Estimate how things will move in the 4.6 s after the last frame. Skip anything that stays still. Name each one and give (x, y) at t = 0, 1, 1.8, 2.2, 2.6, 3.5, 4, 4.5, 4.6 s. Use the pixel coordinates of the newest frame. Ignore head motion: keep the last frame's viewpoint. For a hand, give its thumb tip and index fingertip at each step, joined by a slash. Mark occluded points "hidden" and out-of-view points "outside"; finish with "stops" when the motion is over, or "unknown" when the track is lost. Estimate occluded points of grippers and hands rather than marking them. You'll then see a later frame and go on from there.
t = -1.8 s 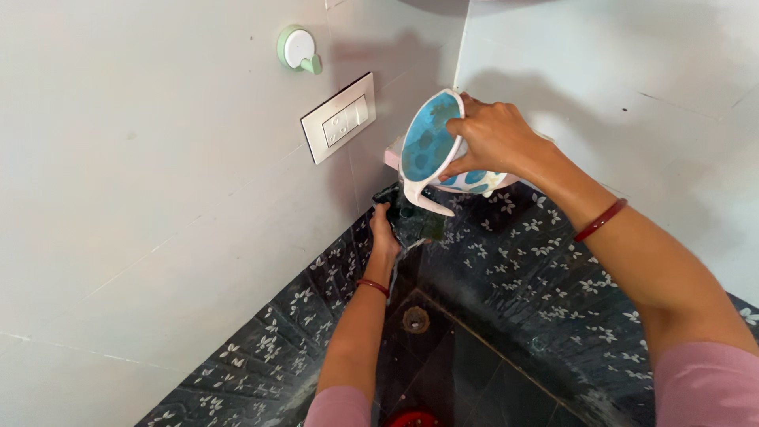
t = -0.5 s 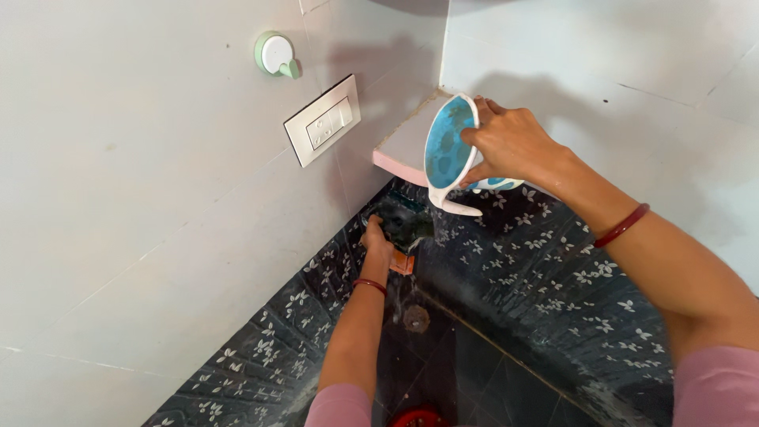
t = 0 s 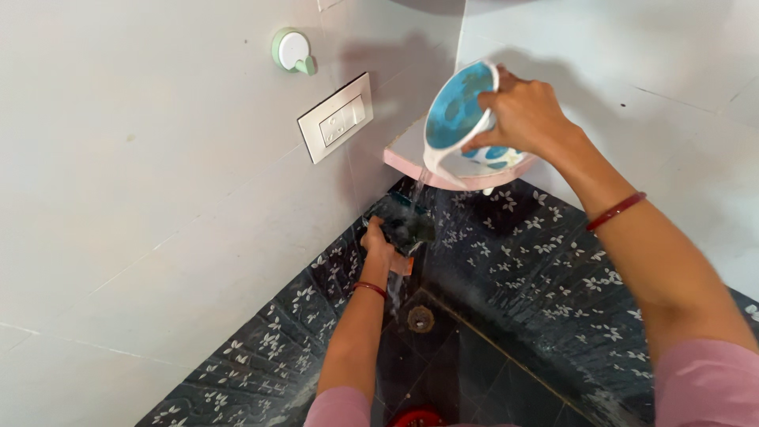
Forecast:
white mug with blue spots: (472, 121) (460, 110) stops
dark green soap dish: (403, 223) (431, 226) (468, 245) (499, 247) (506, 223) (539, 232) (553, 224) (541, 223) (539, 224)
orange soap tray insert: (401, 264) (423, 273) (461, 285) (492, 284) (507, 268) (546, 267) (585, 252) (613, 253) (602, 253)
green scrub pad: (420, 230) hidden (480, 261) (496, 246) (550, 237) (632, 236) (628, 252) (614, 243) (611, 241)
left hand: (381, 218)/(384, 221) (409, 222)/(415, 224) (449, 230)/(452, 236) (471, 224)/(486, 226) (493, 223)/(500, 217) (532, 235)/(542, 237) (546, 224)/(554, 219) (526, 196)/(540, 201) (529, 204)/(552, 212)
right hand: (469, 154)/(483, 111) (455, 264)/(442, 245) (498, 269)/(480, 260) (502, 250)/(498, 242) (551, 243)/(549, 227) (624, 235)/(625, 218) (597, 245)/(603, 231) (622, 238)/(620, 238) (623, 231)/(609, 238)

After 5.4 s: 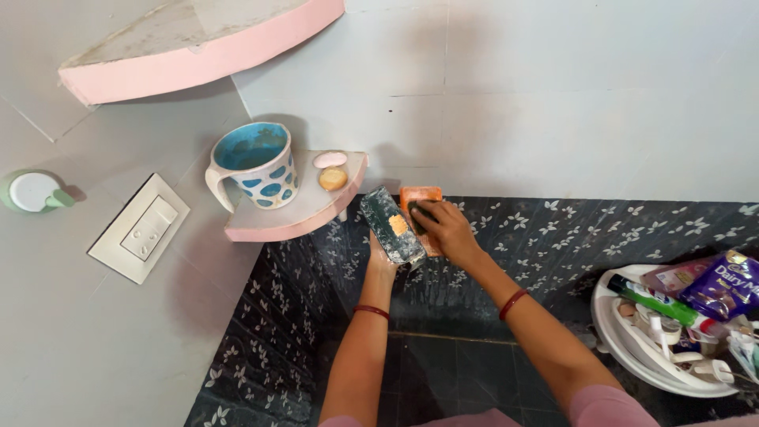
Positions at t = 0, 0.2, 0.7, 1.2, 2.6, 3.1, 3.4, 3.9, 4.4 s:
dark green soap dish: (391, 227) (400, 231) (406, 232) (468, 238) (437, 247) (395, 295) (363, 305) (358, 302) (448, 306)
orange soap tray insert: (422, 213) (428, 228) (435, 227) (489, 224) (464, 257) (423, 319) (393, 326) (389, 323) (439, 343)
green scrub pad: (419, 216) (431, 209) (464, 217) hidden (520, 222) (403, 228) (329, 208) (319, 213) (306, 200)
left hand: (385, 207)/(397, 210) (390, 214)/(402, 215) (402, 215)/(415, 218) (451, 209)/(464, 216) (430, 235)/(440, 238) (376, 290)/(385, 293) (342, 306)/(349, 310) (337, 300)/(342, 303) (430, 293)/(436, 290)
right hand: (433, 219)/(420, 204) (437, 217)/(425, 202) (474, 207)/(466, 206) (479, 219)/(482, 238) (528, 227)/(523, 213) (412, 227)/(412, 212) (335, 214)/(341, 189) (335, 217)/(333, 198) (464, 291)/(467, 278)

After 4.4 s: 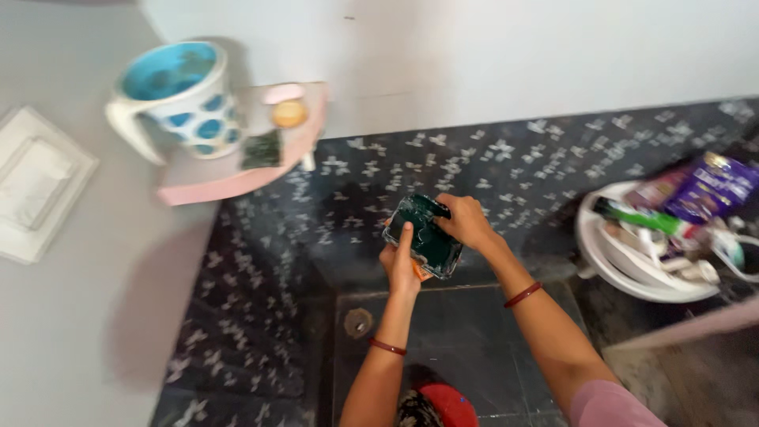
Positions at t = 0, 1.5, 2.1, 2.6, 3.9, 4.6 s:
dark green soap dish: (425, 236) outside hidden hidden hidden outside
orange soap tray insert: (421, 272) hidden hidden hidden hidden outside
left hand: (406, 226)/(411, 223) outside unknown
right hand: (438, 219)/(439, 207) outside unknown

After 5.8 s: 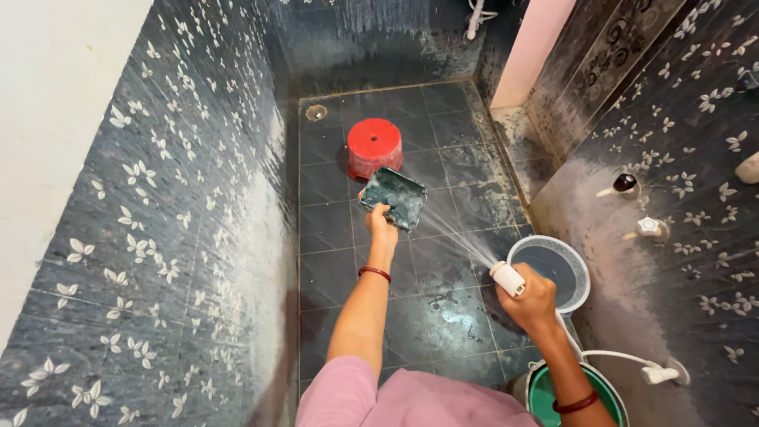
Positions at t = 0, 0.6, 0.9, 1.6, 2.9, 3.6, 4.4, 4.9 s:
dark green soap dish: (394, 198) (388, 180) (371, 173) (363, 175) (380, 180) (377, 179) (372, 172) (370, 172)
orange soap tray insert: hidden hidden hidden (385, 186) (343, 166) (340, 165) (392, 197) (394, 193)
white hand sprayer with hose: (508, 279) (496, 263) (489, 262) (487, 272) (503, 278) (519, 279) (510, 286) (517, 281)
left hand: (386, 203)/(380, 200) (383, 188)/(377, 181) (371, 178)/(363, 174) (363, 175)/(354, 179) (363, 186)/(361, 168) (360, 185)/(356, 168) (366, 178)/(361, 177) (363, 174)/(362, 182)
right hand: (498, 275)/(508, 273) (486, 264)/(496, 264) (482, 265)/(489, 262) (480, 267)/(488, 265) (495, 270)/(501, 262) (505, 270)/(511, 263) (497, 277)/(501, 270) (503, 274)/(508, 268)

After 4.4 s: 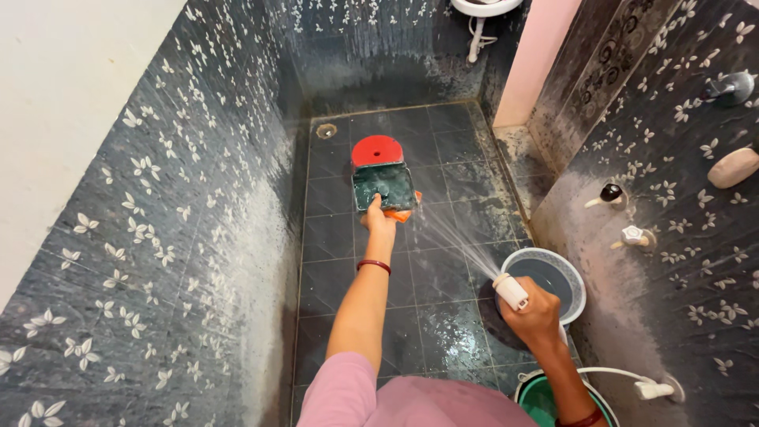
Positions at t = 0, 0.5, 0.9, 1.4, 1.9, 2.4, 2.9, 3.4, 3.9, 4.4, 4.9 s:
dark green soap dish: (383, 187) (381, 188) (376, 191) (377, 189) (380, 186) (405, 195) (414, 216) (407, 191) (418, 188) (445, 207) (419, 211)
orange soap tray insert: (402, 212) (404, 208) (400, 208) (401, 207) (402, 208) (384, 186) (388, 196) (421, 217) (444, 214) (473, 237) (479, 235)
white hand sprayer with hose: (511, 291) (518, 287) (514, 288) (508, 294) (504, 288) (510, 286) (511, 288) (510, 295) (534, 250) (499, 246) (513, 256)
left hand: (378, 193)/(373, 192) (375, 189)/(373, 197) (370, 191)/(368, 197) (373, 190)/(372, 198) (382, 196)/(376, 191) (396, 196)/(393, 191) (398, 209)/(404, 202) (388, 201)/(392, 202) (413, 207)/(429, 201) (446, 228)/(462, 221) (451, 227)/(460, 223)
right hand: (502, 289)/(506, 282) (509, 287)/(513, 280) (507, 286)/(512, 279) (499, 292)/(505, 286) (495, 288)/(501, 284) (500, 286)/(506, 280) (503, 287)/(509, 284) (504, 293)/(513, 291) (515, 250)/(533, 257) (480, 248)/(491, 233) (494, 258)/(510, 240)

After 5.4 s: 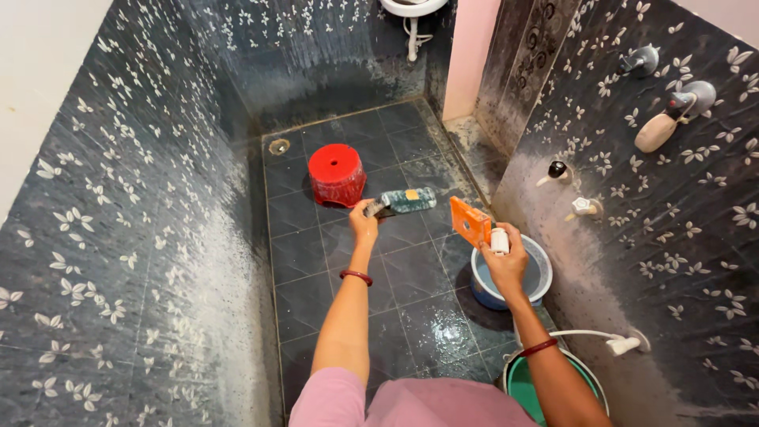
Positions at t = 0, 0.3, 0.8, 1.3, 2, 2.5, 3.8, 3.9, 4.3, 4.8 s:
dark green soap dish: (406, 200) (390, 207) (417, 201) (457, 202) (424, 200) (441, 180) (605, 98) (604, 100) (602, 82) (515, 158)
orange soap tray insert: (471, 222) (473, 223) (496, 229) (541, 264) (518, 244) (497, 222) (542, 234) (543, 233) (542, 232) (553, 230)
white hand sprayer with hose: (499, 241) (502, 242) (527, 247) (582, 272) (553, 247) (529, 228) (576, 246) (577, 246) (577, 242) (589, 246)
left hand: (377, 212)/(379, 201) (372, 214)/(368, 219) (390, 205)/(396, 213) (443, 210)/(440, 210) (406, 212)/(406, 212) (419, 182)/(420, 187) (581, 75)/(578, 89) (579, 78)/(575, 93) (569, 74)/(569, 85) (491, 151)/(489, 156)
right hand: (482, 242)/(499, 225) (483, 242)/(501, 225) (506, 244)/(526, 232) (559, 266)/(584, 258) (534, 241)/(554, 236) (512, 222)/(532, 218) (558, 238)/(580, 235) (558, 237)/(580, 234) (557, 235)/(578, 232) (572, 238)/(594, 237)

